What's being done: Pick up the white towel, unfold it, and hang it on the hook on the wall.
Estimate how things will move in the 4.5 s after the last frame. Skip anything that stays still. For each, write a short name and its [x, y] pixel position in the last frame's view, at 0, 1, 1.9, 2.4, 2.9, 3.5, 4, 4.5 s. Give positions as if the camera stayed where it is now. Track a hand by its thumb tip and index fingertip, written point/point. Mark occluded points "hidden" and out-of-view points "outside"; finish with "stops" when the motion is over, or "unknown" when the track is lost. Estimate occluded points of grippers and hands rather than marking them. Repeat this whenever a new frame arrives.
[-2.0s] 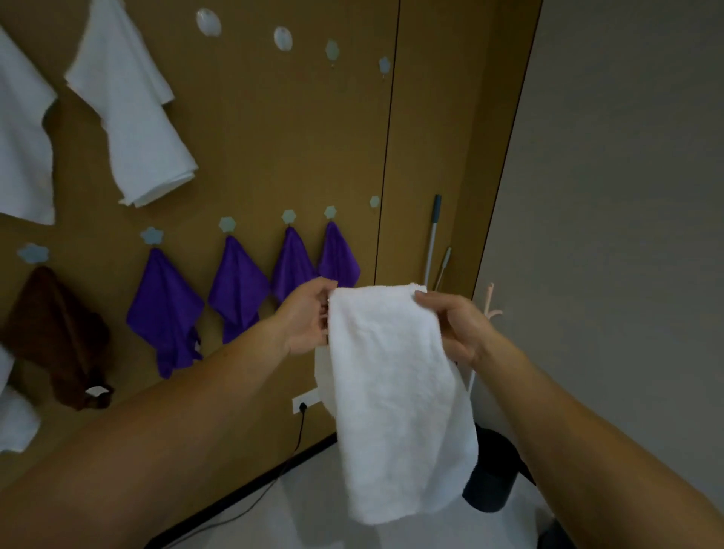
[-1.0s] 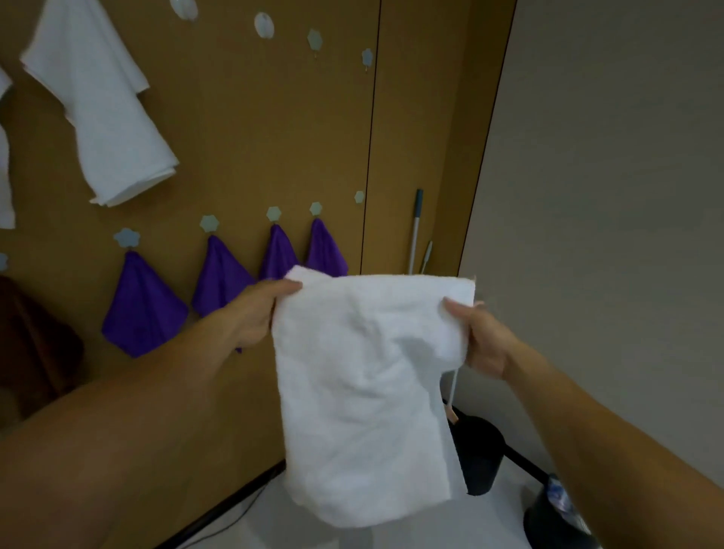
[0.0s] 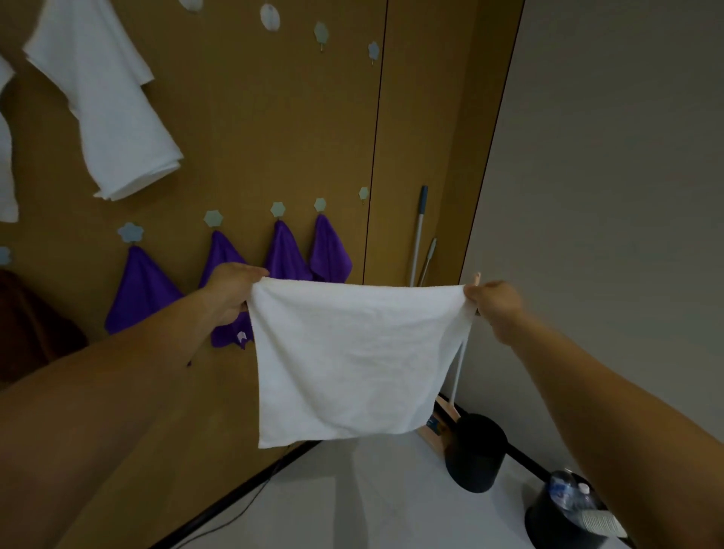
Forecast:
white towel: [353, 359] [367, 348] [408, 327] [358, 285] [266, 198] [238, 131] [214, 102] [210, 101]
left hand: [265, 274]/[268, 273] [283, 272]/[281, 275] [281, 250]/[304, 252] [319, 208]/[307, 216] [231, 114]/[229, 121] [195, 2]/[199, 14] outside outside
right hand: [467, 286]/[470, 297] [447, 275]/[456, 278] [452, 238]/[459, 242] [364, 197]/[366, 196] [285, 130]/[300, 128] [234, 16]/[244, 24] outside [209, 7]/outside

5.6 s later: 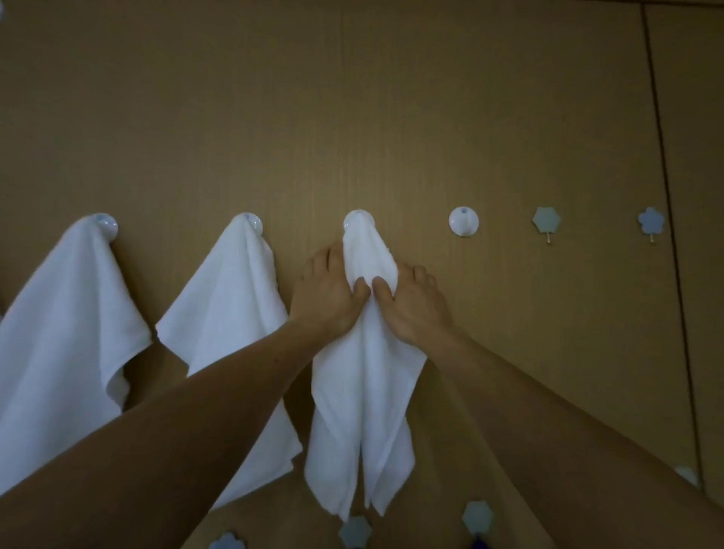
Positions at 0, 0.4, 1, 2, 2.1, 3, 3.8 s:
left hand: [363, 275]/[340, 241] [406, 415]/[396, 351] unknown
right hand: [377, 278]/[397, 268] [432, 423]/[466, 389] unknown

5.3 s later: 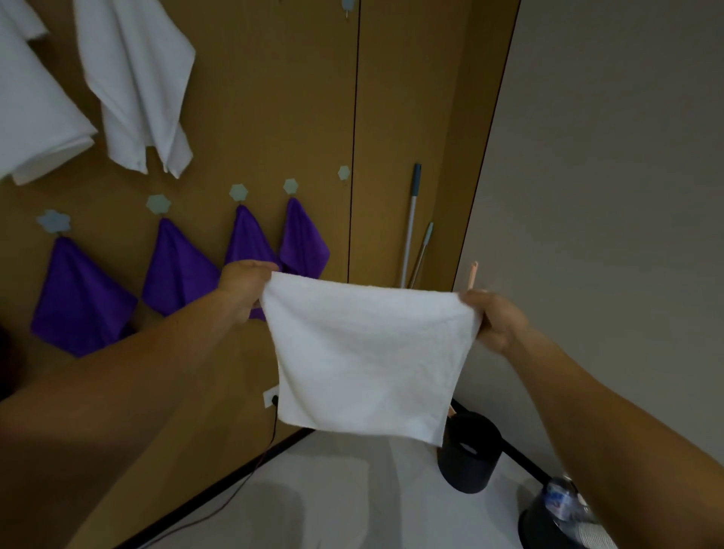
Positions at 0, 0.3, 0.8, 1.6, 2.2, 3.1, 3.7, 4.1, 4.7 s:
white towel: [368, 354] [377, 332] [370, 351] [388, 321] [407, 323] [307, 225] [263, 129] [227, 68] [226, 77]
left hand: [268, 275]/[276, 267] [278, 260]/[284, 243] [271, 246]/[267, 236] [276, 238]/[274, 241] [298, 240]/[299, 237] [276, 144]/[280, 150] [237, 17]/[239, 28] outside outside
right hand: [457, 300]/[456, 300] [469, 275]/[477, 265] [474, 265]/[473, 257] [501, 240]/[495, 240] [483, 243]/[479, 247] [326, 142]/[330, 149] [266, 28]/[271, 42] outside outside

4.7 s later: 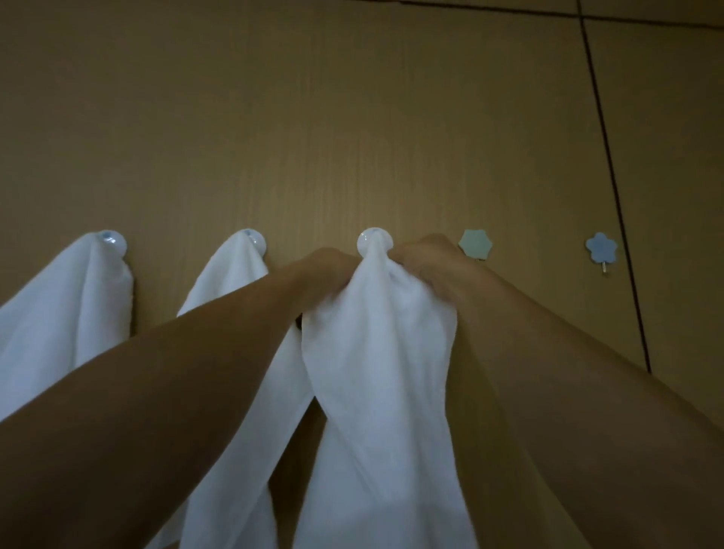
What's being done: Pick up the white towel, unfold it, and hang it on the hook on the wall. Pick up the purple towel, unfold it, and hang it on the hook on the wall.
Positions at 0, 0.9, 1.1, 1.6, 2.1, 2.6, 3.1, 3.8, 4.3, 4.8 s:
white towel: [382, 391] [401, 444] [420, 443] hidden hidden hidden hidden hidden hidden hidden
left hand: [365, 255]/[356, 276] [361, 273]/[363, 281] [371, 291]/[355, 274] [408, 445]/[385, 363] unknown
right hand: [383, 251]/[399, 273] [394, 291]/[390, 294] [406, 314]/[414, 305] [470, 491]/[524, 424] unknown

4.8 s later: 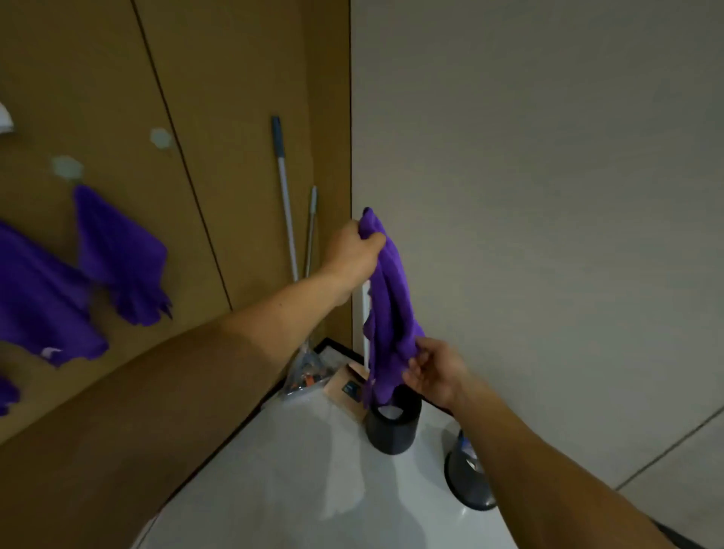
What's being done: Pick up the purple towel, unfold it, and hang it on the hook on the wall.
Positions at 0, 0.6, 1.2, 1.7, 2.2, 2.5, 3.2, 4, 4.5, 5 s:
purple towel: [390, 311] [355, 352] [340, 359] [336, 371] [319, 350] [314, 342] [326, 373] [360, 372] [368, 370] [320, 380]
left hand: [376, 238]/[378, 240] [265, 226]/[267, 241] [242, 224]/[249, 249] [218, 262]/[225, 265] [167, 260]/[186, 242] [159, 256]/[183, 254] [199, 278]/[208, 277] [233, 276]/[235, 281] [269, 315]/[265, 305] [204, 330]/[199, 345]
right hand: [414, 343]/[421, 355] [436, 269]/[417, 274] [454, 268]/[445, 273] [446, 272]/[444, 267] [433, 269]/[427, 256] [422, 248]/[421, 239] [446, 265]/[438, 263] [445, 253]/[450, 273] [449, 297]/[440, 293] [382, 267]/[395, 290]

